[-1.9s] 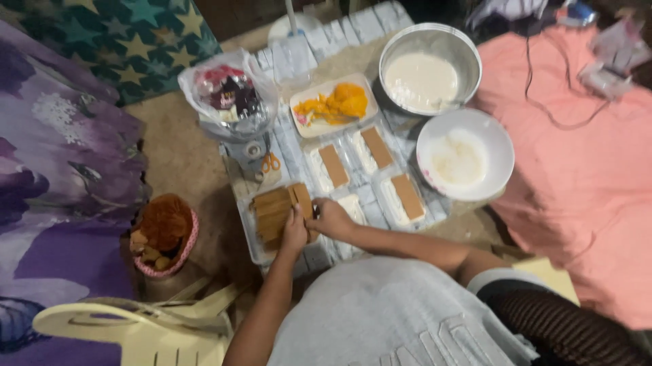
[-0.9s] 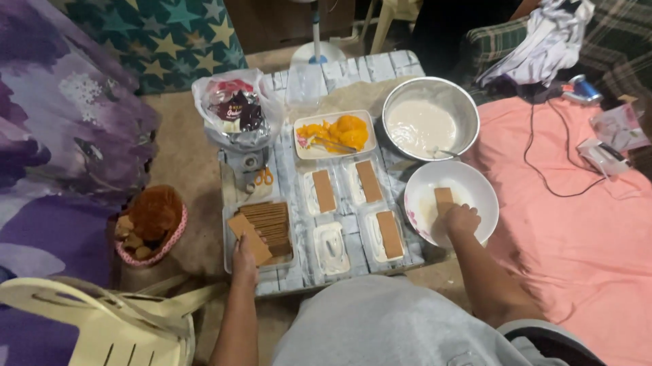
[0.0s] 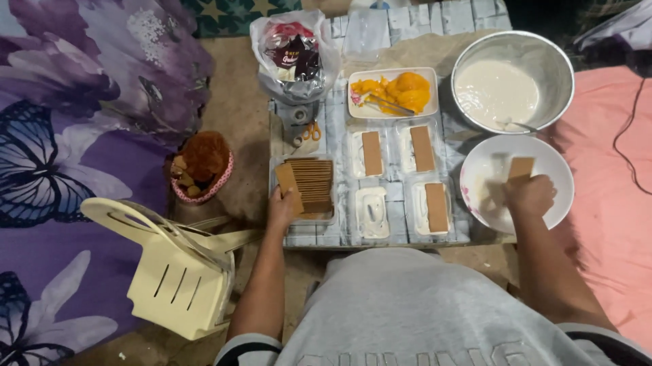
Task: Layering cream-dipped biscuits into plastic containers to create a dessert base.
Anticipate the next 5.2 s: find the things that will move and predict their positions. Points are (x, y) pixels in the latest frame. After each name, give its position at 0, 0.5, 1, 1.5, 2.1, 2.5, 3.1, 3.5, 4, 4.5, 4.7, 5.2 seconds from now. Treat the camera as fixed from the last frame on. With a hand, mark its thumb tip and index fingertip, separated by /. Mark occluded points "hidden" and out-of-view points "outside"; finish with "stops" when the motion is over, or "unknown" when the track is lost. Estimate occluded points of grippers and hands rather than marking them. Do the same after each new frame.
whole graham biscuit: (521, 171) (533, 174) (528, 178) (541, 183) (524, 175) (380, 192) (375, 199) (377, 205) (376, 200) stops
whole graham biscuit: (288, 188) (286, 173) (310, 193) (314, 202) (316, 208) (306, 212) (306, 212) (306, 212) hidden hidden hidden hidden
row of stacked graham biscuits: (312, 185) (312, 185) (312, 185) (312, 185) (312, 185) (312, 185) (312, 185) (312, 185) (312, 185) (312, 185) (301, 185) (297, 184)
left hand: (291, 189)/(292, 186) (286, 180)/(285, 173) (296, 205)/(304, 186) (303, 215)/(306, 195) (310, 203)/(310, 190) (345, 226)/(349, 220) (356, 223)/(358, 216) (354, 219)/(356, 207) (332, 218)/(333, 211) (281, 205)/(277, 187) (284, 206)/(278, 184) (280, 207)/(280, 194)
right hand: (513, 184)/(533, 183) (516, 182)/(541, 180) (508, 191)/(534, 186) (521, 188)/(548, 189) (502, 186)/(528, 182) (374, 211)/(391, 199) (376, 221)/(381, 213) (378, 231)/(385, 213) (371, 222)/(374, 211) (328, 203)/(330, 194) (330, 206)/(330, 197) (326, 207)/(327, 203)

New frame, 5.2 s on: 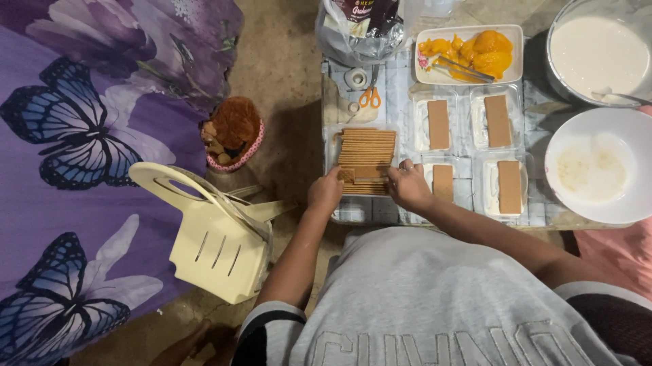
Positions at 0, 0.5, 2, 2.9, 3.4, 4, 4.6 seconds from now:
broken graham biscuit strip: hidden hidden (368, 137) (378, 163) (370, 157) (368, 151) (339, 165)
left hand: (340, 184)/(339, 170) (344, 182)/(340, 174) (362, 143)/(363, 132) (380, 177)/(381, 170) (379, 163)/(362, 155) (375, 158)/(360, 150) (354, 164)/(337, 161)
right hand: (389, 185)/(391, 181) (387, 169)/(388, 159) (424, 176)/(419, 162) (395, 164)/(394, 161) (381, 164)/(384, 159) (381, 158)/(383, 154) (452, 131)/(454, 122)

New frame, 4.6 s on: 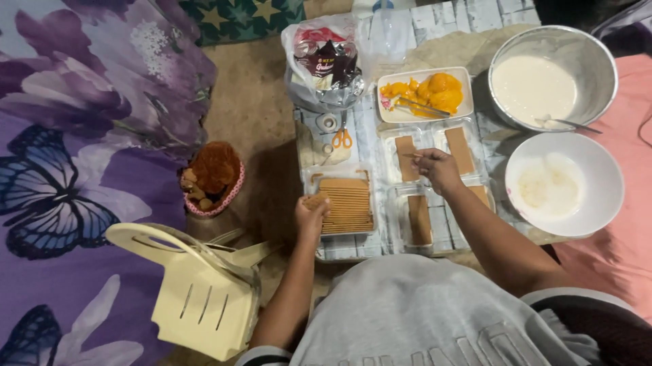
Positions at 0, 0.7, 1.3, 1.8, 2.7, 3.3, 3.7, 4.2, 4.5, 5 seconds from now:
broken graham biscuit strip: (316, 200) (322, 187) (321, 187) (322, 186) (318, 189) (320, 184) (339, 180) (336, 179) (323, 182) (313, 176)
small graham biscuit piece: (412, 155) (532, 187) (558, 177) (509, 153) (391, 144) stops
small graham biscuit piece: hidden hidden hidden hidden hidden hidden hidden hidden (418, 155) (532, 195)
left hand: (329, 198)/(313, 196) (336, 187)/(320, 183) (333, 187)/(317, 184) (336, 186)/(320, 183) (331, 188)/(317, 186) (329, 186)/(319, 182) (345, 184)/(336, 178) (346, 181)/(339, 177) (332, 182)/(322, 177) (323, 177)/(317, 172)
right hand: (414, 160)/(414, 152) (539, 187)/(546, 186) (564, 176)/(569, 176) (512, 156)/(521, 159) (397, 140)/(400, 139) (383, 143)/(384, 143) (351, 180)/(350, 175) (349, 182)/(350, 175) (418, 157)/(420, 153) (536, 192)/(542, 192)

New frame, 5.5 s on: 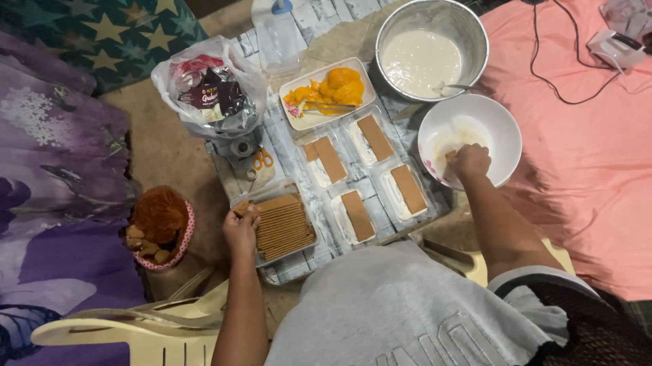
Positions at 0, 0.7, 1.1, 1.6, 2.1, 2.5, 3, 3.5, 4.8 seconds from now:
broken graham biscuit strip: (241, 207) (238, 210) (235, 207) (233, 209) (230, 222) (225, 219) (259, 209) (285, 204) (464, 137)
small graham biscuit piece: (451, 156) (478, 133) (464, 152) (433, 139) (357, 128) stops
left hand: (252, 207)/(247, 203) (248, 208)/(240, 203) (247, 206)/(240, 201) (245, 207)/(237, 201) (237, 218)/(231, 214) (237, 219)/(230, 215) (271, 213)/(258, 203) (292, 209)/(283, 203) (245, 214)/(240, 207)
right hand: (455, 155)/(461, 156) (478, 130)/(483, 132) (463, 153)/(461, 153) (434, 137)/(438, 135) (359, 122)/(360, 119) (359, 126)/(364, 122) (322, 172)/(315, 171) (290, 207)/(290, 203) (466, 133)/(476, 137)

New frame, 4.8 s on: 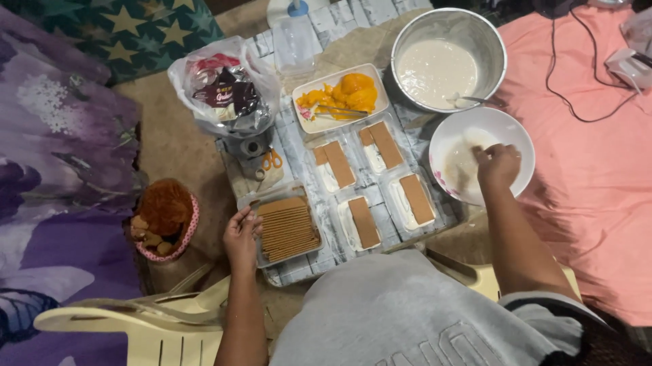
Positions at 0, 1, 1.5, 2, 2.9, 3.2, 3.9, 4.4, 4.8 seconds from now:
row of stacked graham biscuits: (287, 228) (287, 228) (287, 228) (287, 228) (283, 227) (281, 223) (281, 218) stops
broken graham biscuit strip: (478, 153) (372, 152) stops
broken graham biscuit strip: hidden hidden hidden hidden hidden hidden hidden (276, 229) (289, 220)
left hand: (252, 217)/(248, 209) (248, 223)/(243, 216) (248, 222)/(243, 215) (250, 229)/(247, 219) (258, 251)/(257, 239) (265, 242)/(257, 231) (271, 239)/(251, 221) (270, 228)/(263, 225) (293, 225)/(286, 222)
right hand: (479, 148)/(489, 153) (378, 148)/(382, 146) (378, 147)/(381, 146) (375, 150)/(380, 148) (307, 234)/(307, 232) (303, 225)/(305, 224) (301, 221)/(303, 220) (290, 229)/(289, 216) (292, 225)/(289, 218)

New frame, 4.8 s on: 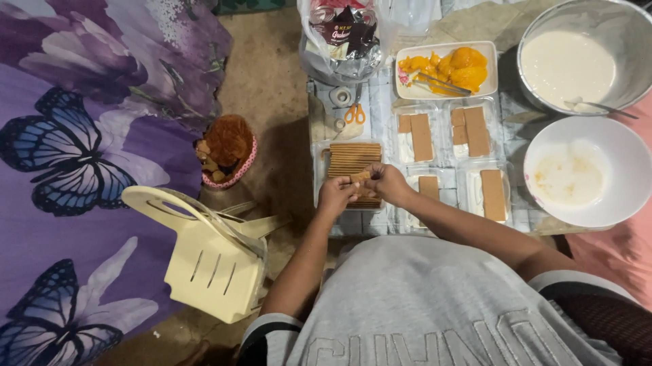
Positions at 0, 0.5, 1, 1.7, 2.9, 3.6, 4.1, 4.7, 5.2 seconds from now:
broken graham biscuit strip: (360, 178) (364, 173) (368, 170) (330, 167) (329, 167) (320, 174) (319, 180) (352, 173) (363, 185)
small graham biscuit piece: hidden hidden hidden (547, 164) (587, 180) (409, 143) stops
left hand: (362, 183)/(354, 180) (363, 179)/(355, 175) (365, 176)/(357, 172) (335, 170)/(324, 169) (330, 169)/(326, 168) (323, 176)/(318, 176) (322, 181)/(315, 180) (352, 178)/(344, 171) (360, 190)/(359, 183)
right hand: (363, 183)/(361, 176) (367, 180)/(367, 175) (371, 175)/(372, 168) (549, 167)/(546, 161) (588, 175)/(591, 192) (412, 142)/(414, 139) (412, 139)/(416, 138) (373, 154)/(370, 148) (368, 185)/(364, 182)

